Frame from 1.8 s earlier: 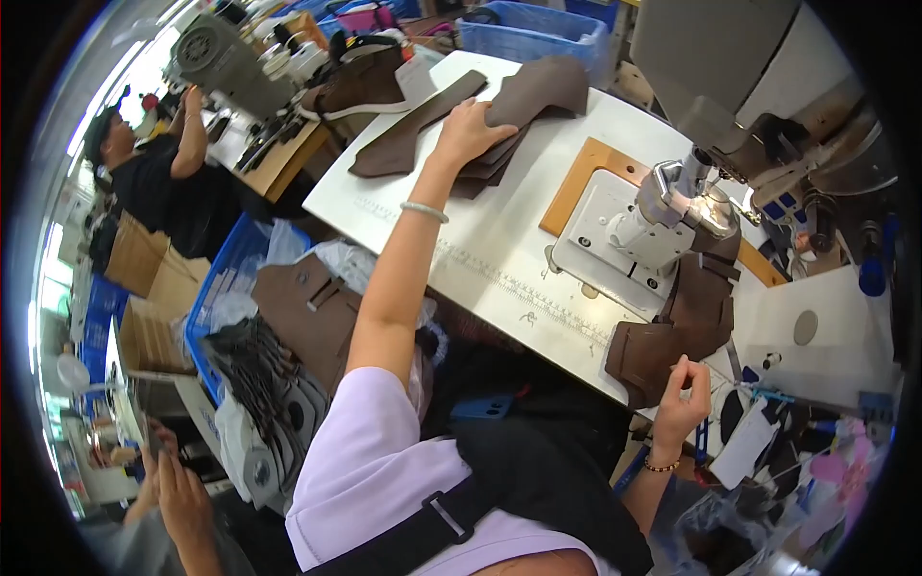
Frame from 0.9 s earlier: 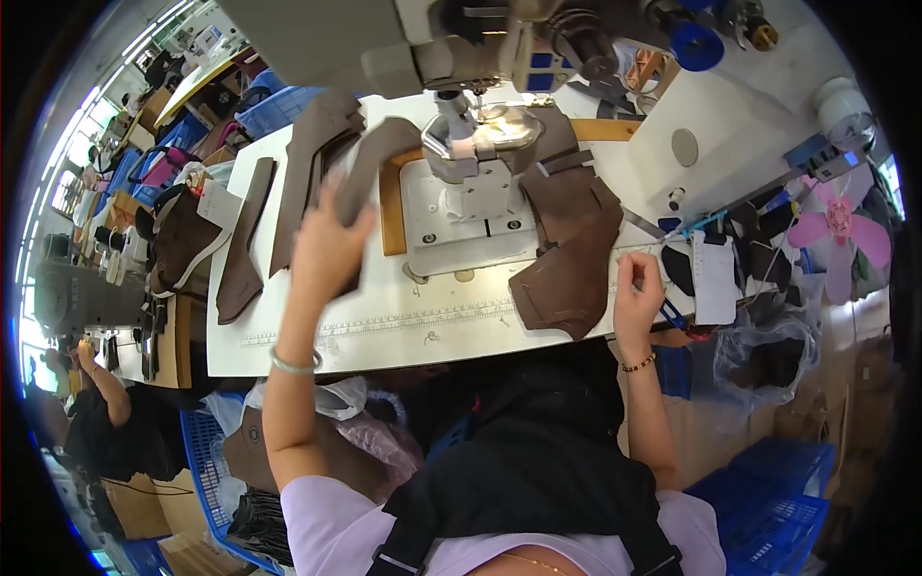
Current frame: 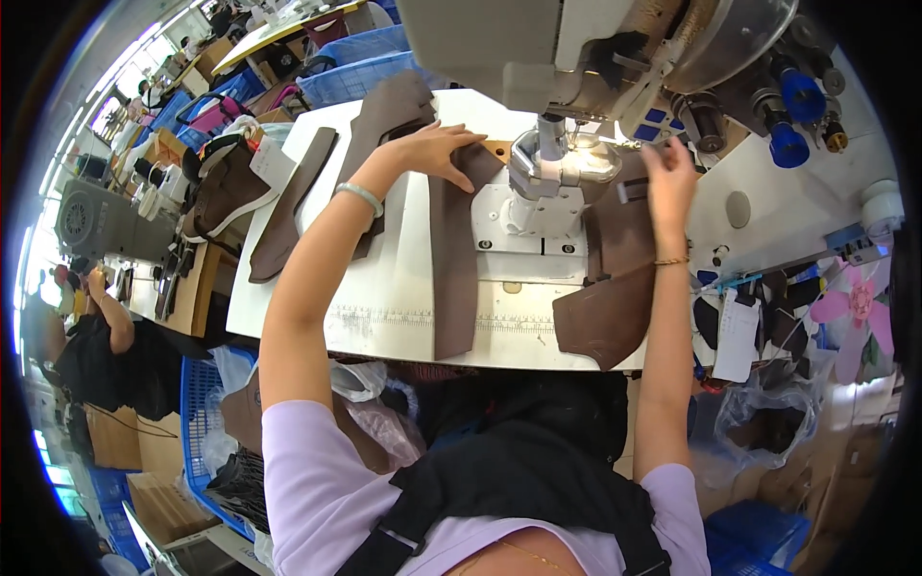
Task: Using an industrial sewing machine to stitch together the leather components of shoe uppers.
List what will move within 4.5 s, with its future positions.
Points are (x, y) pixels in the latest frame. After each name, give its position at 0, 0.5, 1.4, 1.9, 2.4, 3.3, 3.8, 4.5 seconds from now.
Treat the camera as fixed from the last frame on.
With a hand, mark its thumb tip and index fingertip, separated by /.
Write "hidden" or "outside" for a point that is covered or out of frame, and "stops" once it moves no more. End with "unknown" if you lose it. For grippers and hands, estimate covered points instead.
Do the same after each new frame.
long curved brown leather strip: (452, 230) (470, 250) (471, 270) (460, 282) (491, 239) (541, 274) stops
brown leather panel with round badge: (631, 170) (725, 215) (584, 252) (593, 263) (637, 265) (612, 254) (612, 258) (616, 261)
left hand: (468, 193)/(481, 136) (438, 174)/(431, 165) (444, 241)/(447, 222) (456, 209)/(444, 207) (489, 166)/(466, 173) (532, 181)/(504, 169) (535, 179)/(502, 165) (545, 184)/(517, 141)
right hand: (644, 144)/(669, 137) (760, 203)/(746, 187) (577, 217)/(583, 189) (587, 224)/(595, 201) (673, 213)/(669, 196) (602, 212)/(614, 175) (605, 215)/(614, 183) (610, 212)/(619, 196)

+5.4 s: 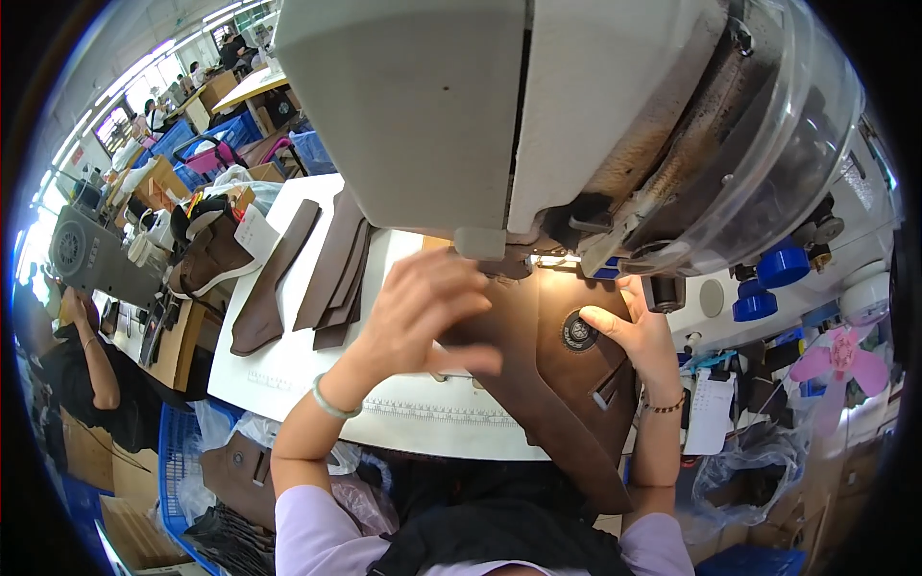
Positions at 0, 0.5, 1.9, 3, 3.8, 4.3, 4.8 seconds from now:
long curved brown leather strip: (521, 386) (525, 394) (513, 392) (513, 396) (520, 395) (502, 411) (511, 397)
left hand: (498, 365)/(497, 293) (478, 352)/(527, 312) (471, 363)/(531, 312) (481, 372)/(527, 306) (474, 356)/(517, 315) (492, 372)/(500, 324) (484, 361)/(510, 323)
right hand: (584, 311)/(597, 275) (574, 308)/(582, 279) (574, 308)/(586, 294) (576, 306)/(577, 273) (572, 351)/(555, 297) (576, 345)/(553, 284) (583, 343)/(557, 288)

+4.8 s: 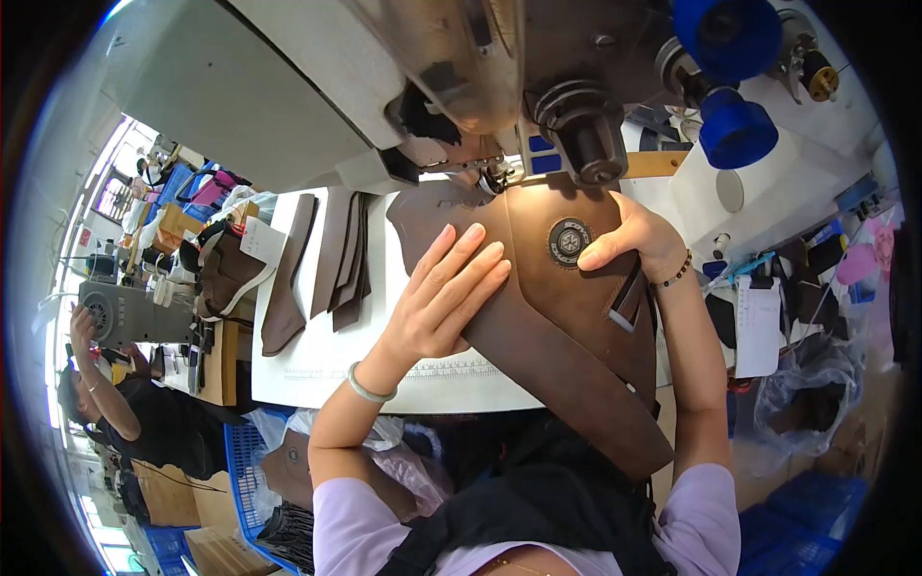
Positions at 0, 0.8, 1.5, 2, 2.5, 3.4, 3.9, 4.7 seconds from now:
long curved brown leather strip: (519, 338) (524, 337) (534, 343) (537, 352) (531, 340) (536, 326) (537, 321) (524, 341)
brown leather panel with round badge: (583, 285) (585, 286) (594, 281) (599, 284) (596, 273) (598, 258) (603, 251) (585, 256)
left hand: (484, 304)/(498, 258) (494, 295)/(506, 286) (505, 301)/(515, 289) (502, 305)/(515, 290) (499, 296)/(511, 278) (503, 281)/(512, 260) (502, 267)/(511, 247) (487, 278)/(486, 253)
right hand: (585, 263)/(548, 210) (585, 263)/(546, 208) (586, 234)/(565, 217) (581, 224)/(573, 222) (579, 219)/(572, 212) (583, 192)/(580, 194) (584, 188)/(584, 177) (587, 235)/(561, 181)

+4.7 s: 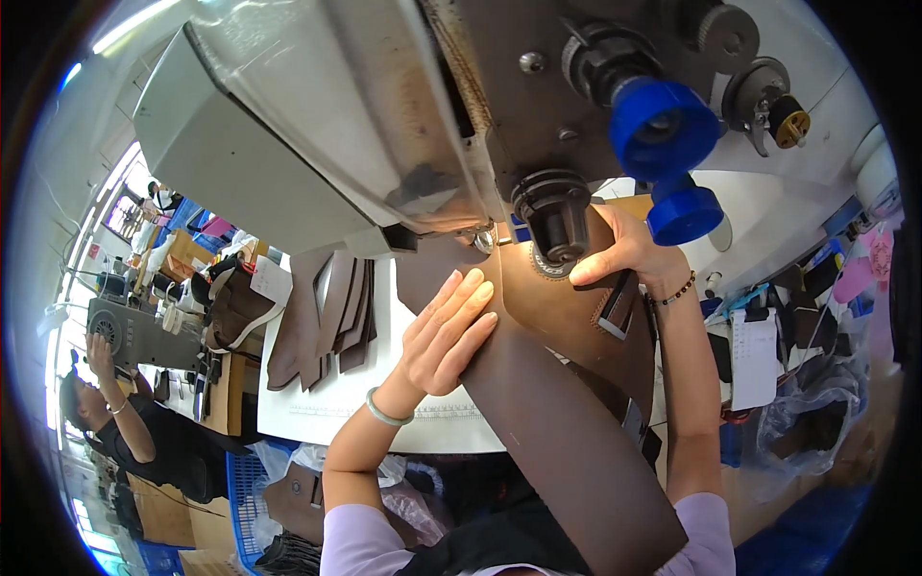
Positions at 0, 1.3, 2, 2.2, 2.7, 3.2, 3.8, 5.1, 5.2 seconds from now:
long curved brown leather strip: (519, 386) (527, 365) (513, 372) (511, 364) (515, 361) (522, 348) (521, 341) (469, 342) (469, 342)
brown leather panel with round badge: (576, 305) (559, 307) (569, 298) (566, 296) (572, 288) (571, 279) (566, 275) hidden hidden
left hand: (484, 327)/(483, 305) (505, 323)/(511, 312) (501, 330)/(512, 312) (503, 325)/(511, 310) (502, 312)/(509, 300) (502, 306)/(508, 290) (515, 289)/(524, 276) (356, 470)/(357, 472) (342, 473)/(343, 475)
right hand: (578, 285)/(554, 233) (581, 271)/(569, 224) (581, 273)/(587, 201) (583, 270)/(587, 206) (585, 245)/(594, 234) (582, 236)/(592, 232) (587, 251)/(597, 255) (416, 494)/(414, 490) (391, 495)/(388, 489)

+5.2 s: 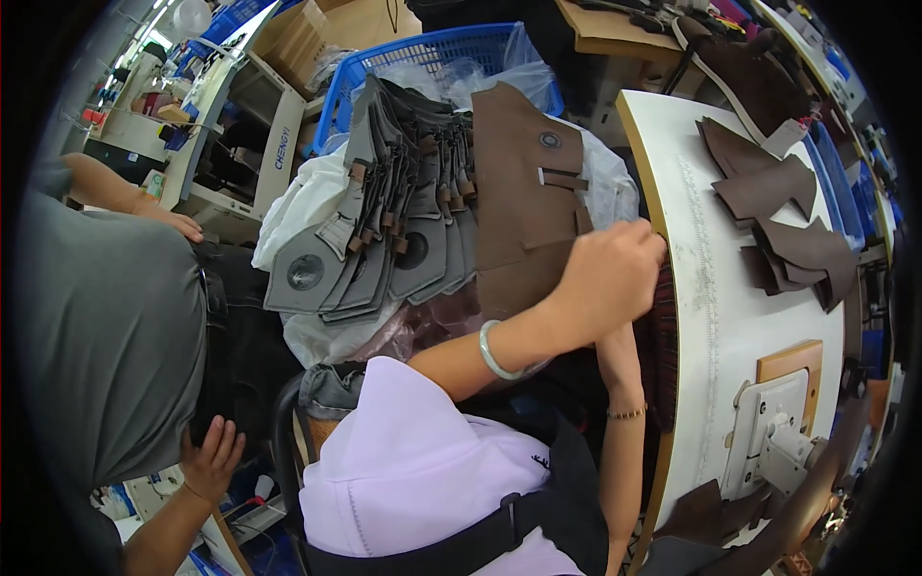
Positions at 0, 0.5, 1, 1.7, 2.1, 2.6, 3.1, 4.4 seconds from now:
stitched brown leather shoe upper: (527, 204) (544, 212) (631, 192) (676, 192) (693, 171) (715, 220) (723, 226) (642, 94)
left hand: (649, 260)/(648, 262) (502, 172)/(485, 184) (555, 132)/(549, 123) (590, 129)/(612, 119) (659, 199)/(594, 93) (622, 147)/(629, 116) (645, 152)/(650, 130) (586, 114)/(585, 93)
right hand: (588, 298)/(583, 282) (563, 237)/(567, 224) (653, 269)/(645, 234) (671, 263)/(660, 245) (697, 248)/(679, 205) (741, 250)/(722, 209) (757, 240)/(752, 212) (722, 250)/(718, 246)

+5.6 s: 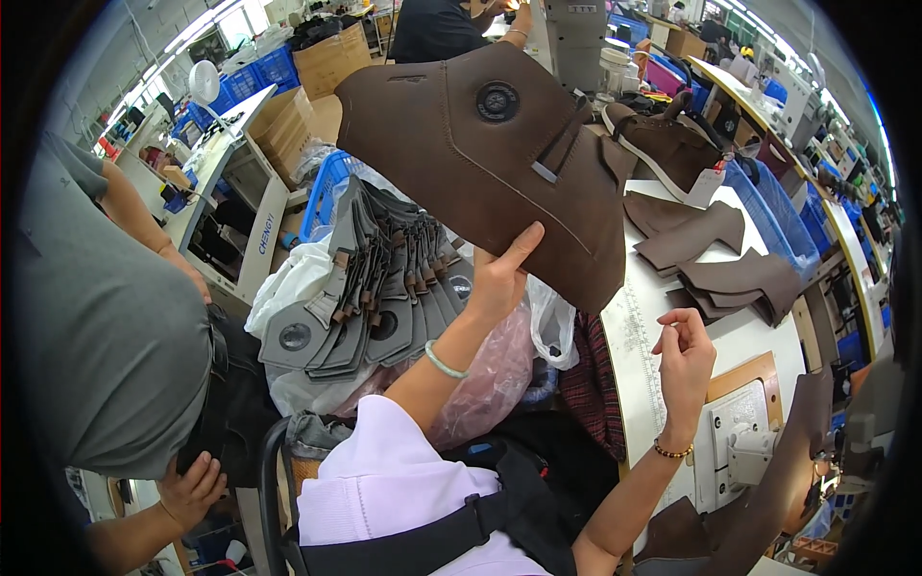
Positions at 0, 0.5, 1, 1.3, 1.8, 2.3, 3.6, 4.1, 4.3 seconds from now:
long curved brown leather strip: (781, 482) (781, 482) (781, 482) (781, 482) (781, 482) (767, 509) (762, 522) (762, 518) (766, 515)
brown leather panel with round badge: (802, 501) (802, 501) (802, 501) (802, 501) (802, 501) (802, 501) (776, 538) (784, 535) (781, 528)
stitched brown leather shoe upper: (504, 166) (515, 187) (510, 265) (483, 295) (593, 301) stops
left hand: (533, 231)/(527, 202) (524, 231)/(526, 206) (505, 233)/(507, 233) (478, 240)/(450, 205) (707, 368)/(696, 370) (750, 440)/(780, 466) (755, 464)/(763, 482) (761, 462)/(764, 480) (763, 465)/(768, 478)
right hand: (668, 328)/(662, 325) (666, 327)/(660, 324) (668, 326)/(661, 324) (660, 325)/(654, 322) (604, 443)/(630, 424) (783, 554)/(787, 558) (783, 511)/(791, 492) stops

